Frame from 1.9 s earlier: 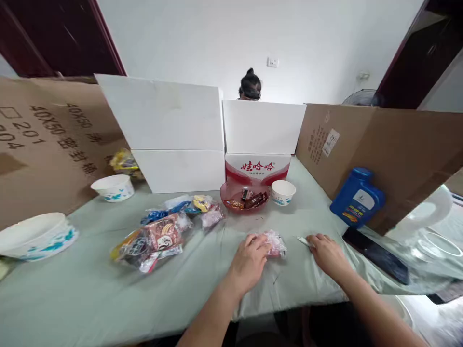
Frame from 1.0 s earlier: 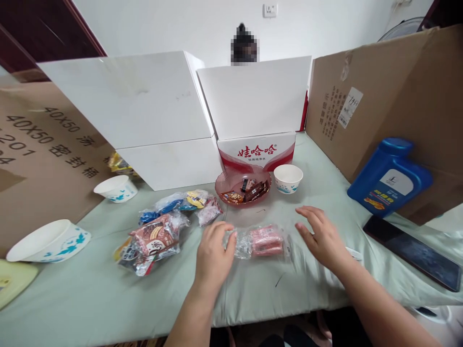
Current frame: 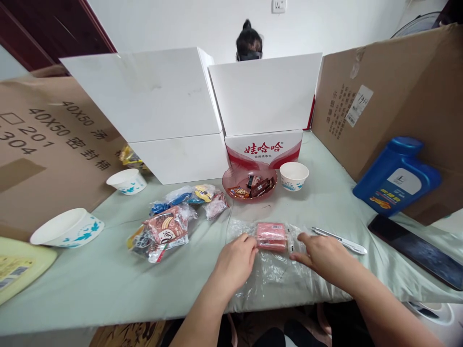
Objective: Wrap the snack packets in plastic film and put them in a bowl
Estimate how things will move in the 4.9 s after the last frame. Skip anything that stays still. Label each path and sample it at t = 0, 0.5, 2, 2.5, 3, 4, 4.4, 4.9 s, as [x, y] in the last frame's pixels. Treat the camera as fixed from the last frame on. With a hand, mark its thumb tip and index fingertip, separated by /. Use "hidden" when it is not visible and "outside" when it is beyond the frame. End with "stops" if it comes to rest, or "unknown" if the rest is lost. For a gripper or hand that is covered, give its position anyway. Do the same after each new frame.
pink snack packets: [271, 237] [268, 238] [242, 183] stops
clear plastic film sheet: [269, 258] [267, 261] [259, 266] [263, 263] [270, 254] [263, 262] [272, 259] [270, 261]
left hand: [253, 249]/[256, 252] [262, 259]/[264, 220] [243, 243]/[242, 227] [238, 244]/[237, 241] [237, 312]/[251, 276] [226, 249]/[230, 236] [266, 267]/[270, 256] [274, 290]/[273, 260]
right hand: [293, 254]/[300, 246] [275, 250]/[264, 227] [262, 263]/[261, 230] [292, 265]/[288, 246] [318, 296]/[306, 290] [300, 243]/[293, 231] [299, 243]/[291, 233] [301, 235]/[295, 226]

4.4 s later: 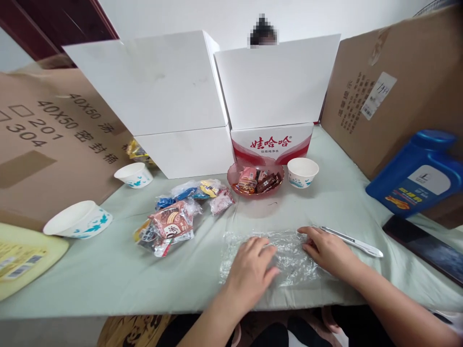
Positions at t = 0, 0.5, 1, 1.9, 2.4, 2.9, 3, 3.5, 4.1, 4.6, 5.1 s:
clear plastic film sheet: [279, 258] [276, 260] [277, 261] [271, 252] [269, 246] [273, 245] [274, 248] [286, 257] [279, 245] [281, 249] [279, 253]
left hand: [273, 266]/[277, 255] [280, 290]/[279, 259] [280, 284]/[285, 257] [225, 277]/[232, 280] [227, 238]/[229, 239] [254, 250]/[256, 237] [254, 250]/[258, 236] [284, 308]/[309, 291] [282, 282]/[278, 282] [274, 286]/[283, 278] [259, 262]/[280, 252]
right hand: [308, 242]/[298, 232] [310, 234]/[303, 224] [312, 236]/[304, 227] [322, 268]/[319, 275] [307, 238]/[306, 238] [309, 242]/[311, 246] [313, 252]/[309, 251] [330, 248]/[291, 244] [307, 226]/[291, 222] [285, 222]/[281, 220] [282, 228]/[278, 222]

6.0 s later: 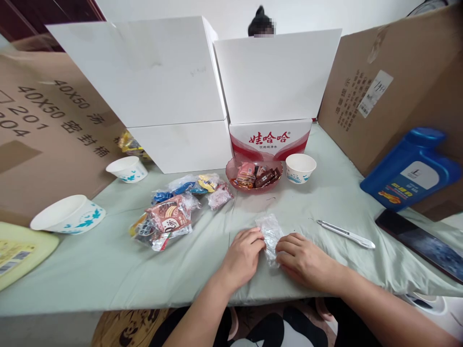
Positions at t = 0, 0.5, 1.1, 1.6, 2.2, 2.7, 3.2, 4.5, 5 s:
clear plastic film sheet: [271, 239] [282, 248] [279, 249] [300, 163] hidden hidden hidden hidden hidden
red snack packets: [219, 198] [219, 198] [219, 198] [219, 198] [217, 198] [229, 222] [265, 230] [269, 237] [264, 235]
clear plastic film sheet: [220, 197] [220, 197] [220, 197] [220, 197] [217, 198] [227, 221] [266, 228] [259, 236] [280, 234]
white utility knife: [347, 234] [347, 234] [347, 234] [347, 234] [347, 234] [347, 234] [328, 227] [334, 232] [334, 232]
left hand: [255, 248]/[268, 251] [265, 257]/[280, 234] [264, 256]/[276, 261] [264, 251]/[272, 251] [241, 228]/[248, 229] [209, 219]/[214, 215] [254, 233]/[258, 229] [243, 224]/[242, 224] [257, 234]/[262, 222]
right hand: [282, 264]/[280, 268] [286, 236]/[285, 236] [282, 247]/[274, 240] [303, 166]/[299, 162] [222, 203]/[214, 202] [237, 224]/[230, 226] [327, 232]/[320, 221] [285, 244]/[275, 243] [310, 232]/[304, 230]

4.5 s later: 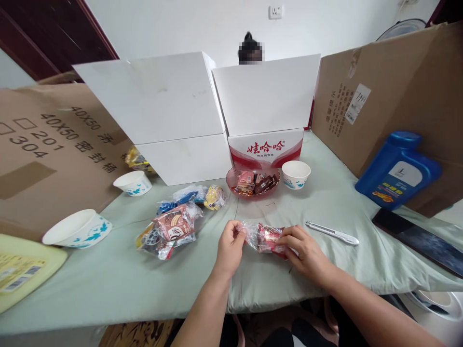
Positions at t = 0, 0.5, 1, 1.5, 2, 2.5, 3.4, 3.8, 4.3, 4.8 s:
red snack packets: [270, 240] [265, 238] [260, 239] [259, 242] [252, 239] [264, 167] [269, 173] stops
clear plastic film sheet: [260, 238] [279, 235] [260, 252] [258, 263] [248, 264] [248, 264] [260, 276] [261, 268] [255, 270] [262, 263]
left hand: [244, 229]/[243, 229] [259, 237]/[262, 225] [262, 285]/[264, 292] [250, 257]/[253, 220] [253, 270]/[248, 218] [253, 273]/[246, 222] [252, 243]/[253, 234] [251, 251]/[245, 225] [247, 246]/[247, 228] [289, 311]/[287, 255]
right hand: [286, 245]/[275, 245] [309, 233]/[302, 231] [289, 270]/[279, 265] [276, 261]/[266, 254] [263, 245]/[248, 226] [264, 169]/[265, 160] [272, 288]/[268, 235] [279, 261]/[278, 224] [272, 255]/[271, 232] [277, 214]/[275, 211]

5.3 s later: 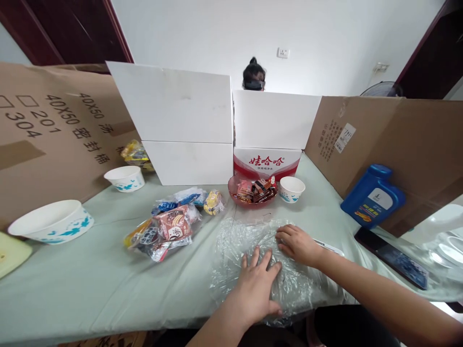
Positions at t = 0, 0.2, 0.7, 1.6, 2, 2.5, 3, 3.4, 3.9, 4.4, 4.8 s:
clear plastic film sheet: [266, 268] [267, 265] [267, 266] [244, 262] [233, 254] [238, 250] [258, 260] [266, 252] [265, 257] [267, 253] [269, 256]
left hand: [284, 318]/[281, 264] [272, 284]/[269, 257] [244, 324]/[251, 323] [207, 250]/[210, 253] [197, 247]/[201, 249] [237, 250]/[238, 244] [263, 274]/[260, 244] [237, 271]/[238, 261] [220, 253]/[223, 255] [224, 234]/[225, 232] [258, 256]/[259, 253]
right hand: [279, 244]/[275, 239] [297, 275]/[284, 252] [316, 282]/[310, 286] [279, 233]/[276, 228] [267, 225]/[265, 221] [264, 226]/[264, 223] [269, 294]/[260, 253] [303, 275]/[294, 269] [307, 255]/[300, 255] [302, 251]/[302, 249] [305, 256]/[307, 262]

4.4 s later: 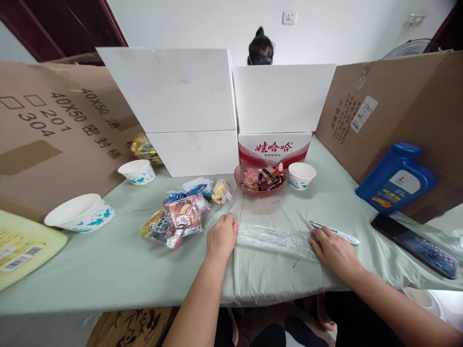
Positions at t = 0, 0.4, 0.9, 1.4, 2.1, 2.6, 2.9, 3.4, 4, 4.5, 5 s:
clear plastic film sheet: [275, 241] [277, 244] [284, 242] [285, 234] [273, 233] [281, 242] [285, 249] [283, 252] [282, 244] [277, 239] [283, 238]
left hand: [232, 222]/[233, 220] [267, 243]/[268, 240] [276, 264]/[298, 258] [273, 262]/[296, 259] [260, 251]/[277, 252] [264, 244]/[275, 242] [273, 244]/[282, 240] [278, 255]/[285, 247] [268, 251]/[282, 252] [264, 243]/[278, 243] [278, 254]/[282, 256]
right hand: [312, 238]/[312, 236] [316, 243]/[318, 248] [310, 235]/[296, 242] [287, 203]/[284, 202] [273, 242]/[264, 239] [287, 304]/[275, 266] [294, 292]/[284, 270] [293, 273]/[287, 278] [292, 262]/[284, 264] [278, 228]/[278, 231] [283, 225]/[279, 225]

